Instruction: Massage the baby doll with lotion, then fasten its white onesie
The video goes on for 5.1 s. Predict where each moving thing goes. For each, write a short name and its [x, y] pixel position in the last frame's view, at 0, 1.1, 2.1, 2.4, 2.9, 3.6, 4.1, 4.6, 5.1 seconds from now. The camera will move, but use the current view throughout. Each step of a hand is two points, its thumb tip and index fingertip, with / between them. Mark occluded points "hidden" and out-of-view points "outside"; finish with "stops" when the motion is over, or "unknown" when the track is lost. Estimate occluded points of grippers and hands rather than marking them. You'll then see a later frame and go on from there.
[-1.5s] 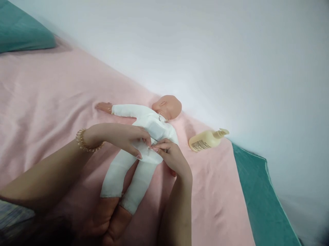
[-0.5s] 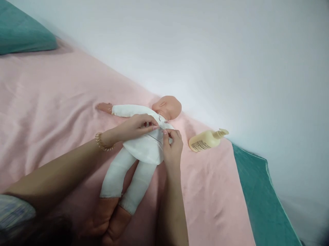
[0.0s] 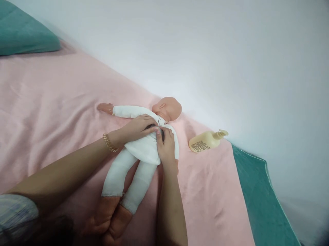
left hand: [159, 128]/[158, 128] [157, 129]/[159, 125] [144, 165]/[147, 165] [138, 167]/[146, 161] [147, 155]/[147, 148] [150, 148]/[149, 147] [150, 142]/[150, 143] [158, 128]/[158, 130] [159, 131]/[154, 127]
right hand: [159, 130]/[158, 127] [157, 130]/[160, 122] [152, 158]/[146, 167] [150, 157]/[145, 165] [156, 150]/[144, 152] [155, 148]/[146, 150] [161, 145]/[153, 145] [167, 133]/[161, 133] [159, 130]/[158, 129]

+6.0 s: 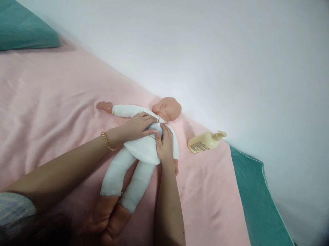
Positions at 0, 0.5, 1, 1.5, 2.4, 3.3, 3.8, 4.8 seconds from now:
left hand: [158, 131]/[158, 124] [154, 135]/[158, 125] [142, 167]/[142, 155] [145, 154]/[147, 150] [147, 141]/[146, 142] [158, 128]/[159, 128] [157, 126]/[158, 125] [155, 127]/[158, 124]
right hand: [157, 130]/[160, 123] [165, 132]/[164, 126] [146, 158]/[140, 164] [153, 149]/[145, 153] [156, 144]/[148, 147] [158, 130]/[158, 125] [158, 130]/[162, 123] [156, 130]/[160, 122]

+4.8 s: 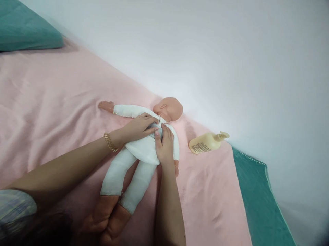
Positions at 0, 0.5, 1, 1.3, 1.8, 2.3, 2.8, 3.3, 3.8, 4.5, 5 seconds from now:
right hand: [157, 131]/[161, 123] [151, 152]/[146, 161] [149, 151]/[148, 162] [152, 145]/[147, 152] [157, 139]/[153, 146] [161, 138]/[155, 143] [168, 131]/[162, 131] [161, 130]/[158, 129] [159, 130]/[159, 125] [158, 131]/[160, 123] [164, 135]/[161, 131]

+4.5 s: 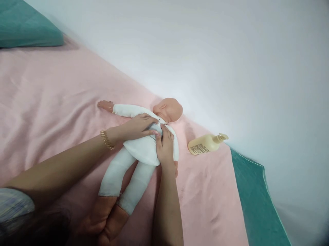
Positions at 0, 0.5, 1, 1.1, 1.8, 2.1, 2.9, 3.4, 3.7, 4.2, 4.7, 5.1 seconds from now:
left hand: [157, 131]/[158, 124] [157, 132]/[158, 132] unknown
right hand: [158, 132]/[160, 123] [164, 136]/[161, 131] [150, 157]/[141, 161] [148, 156]/[141, 161] [150, 150]/[144, 155] [154, 147]/[146, 149] [156, 144]/[149, 147] [161, 140]/[154, 143] [160, 140]/[154, 144] [160, 132]/[159, 127] stops

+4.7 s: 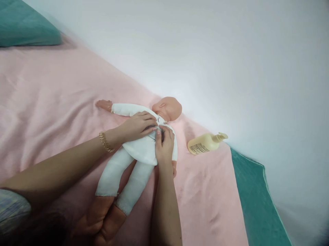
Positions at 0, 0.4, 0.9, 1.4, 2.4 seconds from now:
left hand: [156, 127]/[156, 128] [156, 128]/[156, 127] [155, 129]/[157, 126] [155, 129]/[157, 125] [136, 169]/[142, 159]
right hand: [159, 130]/[158, 126] [158, 130]/[157, 125] [156, 131]/[158, 124] [156, 131]/[159, 122] [150, 155]/[142, 164]

